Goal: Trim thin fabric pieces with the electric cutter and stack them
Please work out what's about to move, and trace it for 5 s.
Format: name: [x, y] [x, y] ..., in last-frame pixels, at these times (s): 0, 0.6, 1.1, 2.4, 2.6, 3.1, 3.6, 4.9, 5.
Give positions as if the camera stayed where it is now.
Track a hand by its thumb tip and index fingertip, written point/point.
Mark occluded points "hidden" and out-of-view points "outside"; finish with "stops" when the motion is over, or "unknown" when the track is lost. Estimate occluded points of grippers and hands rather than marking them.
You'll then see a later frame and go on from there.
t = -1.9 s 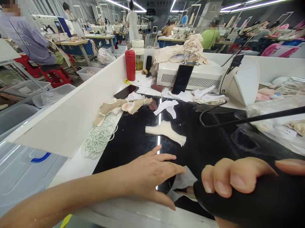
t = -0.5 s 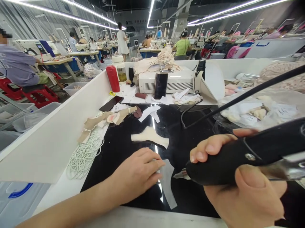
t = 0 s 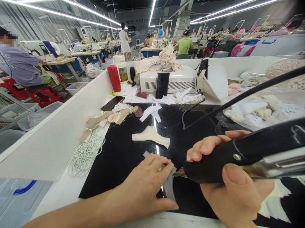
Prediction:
black electric cutter: [241, 155] [244, 170] [243, 175] [254, 171] [256, 170] [242, 178] [249, 167] [252, 183] [263, 178]
thin translucent fabric piece: [168, 179] [168, 181] [169, 182] [179, 178] stops
left hand: [179, 214]/[176, 168] [178, 215]/[177, 168] [178, 214]/[177, 168] [169, 185]/[175, 189] [170, 182]/[177, 184] [173, 189]/[180, 181] [171, 188]/[179, 183] [168, 209]/[178, 189] [172, 211]/[175, 191]
right hand: [222, 159]/[228, 136] [240, 172]/[237, 144] [229, 180]/[231, 150] unknown

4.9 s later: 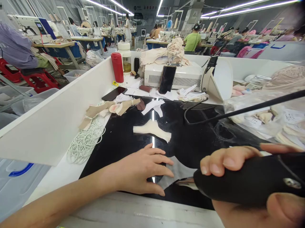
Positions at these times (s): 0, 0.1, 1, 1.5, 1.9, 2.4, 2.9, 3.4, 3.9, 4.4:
black electric cutter: [257, 179] [266, 176] [287, 180] outside outside outside outside stops
thin translucent fabric piece: [176, 171] [176, 173] [180, 173] [181, 174] [180, 174] [174, 174] [171, 174] [159, 137] [151, 128] [149, 127]
left hand: [164, 198]/[175, 181] [167, 200]/[172, 183] [176, 206]/[182, 183] [175, 204]/[182, 183] [174, 202]/[182, 184] [166, 166]/[170, 157] [163, 166]/[166, 167] [155, 132]/[152, 129] [147, 124]/[145, 126] [147, 126]/[146, 126]
right hand: [273, 183]/[263, 148] [288, 178]/[284, 148] [289, 181]/[289, 152] outside outside [302, 176]/outside [189, 174]/[187, 160] [168, 139]/[166, 142] [155, 128]/[157, 129] [155, 133]/[154, 132]

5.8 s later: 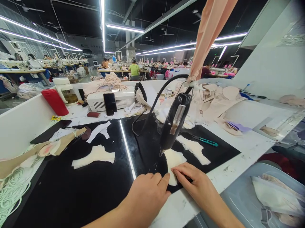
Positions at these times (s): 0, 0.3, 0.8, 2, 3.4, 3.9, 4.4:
thin translucent fabric piece: [174, 162] [174, 162] [174, 162] [179, 161] [137, 192] [121, 191] [114, 204]
left hand: [168, 192]/[168, 175] [172, 196]/[166, 177] [171, 195]/[167, 176] [174, 196]/[170, 176] [134, 179]/[134, 182] [112, 183]/[109, 184] [110, 183]/[108, 184]
right hand: [176, 170]/[171, 175] [174, 173]/[171, 175] [175, 173]/[173, 178] [180, 149]/[179, 152] [146, 174]/[144, 172] [131, 184]/[134, 178] unknown

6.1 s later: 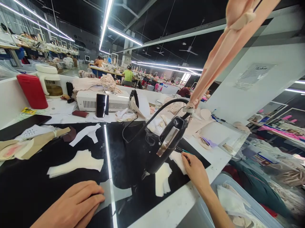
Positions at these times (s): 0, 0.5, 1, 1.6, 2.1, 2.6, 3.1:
thin translucent fabric piece: [178, 159] [178, 159] [170, 154] [175, 156] [179, 157] [189, 157] [194, 157]
right hand: [178, 157]/[181, 152] [172, 155]/[174, 151] [171, 156]/[173, 152] unknown

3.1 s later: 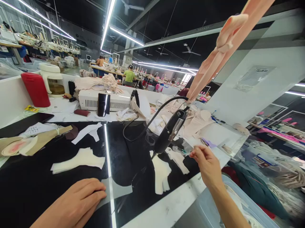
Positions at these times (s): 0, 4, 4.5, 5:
thin translucent fabric piece: [193, 154] [79, 216] [79, 209] [86, 195]
left hand: [97, 203]/[107, 196] [92, 195]/[93, 208] [108, 196]/[103, 204] [104, 194]/[102, 190]

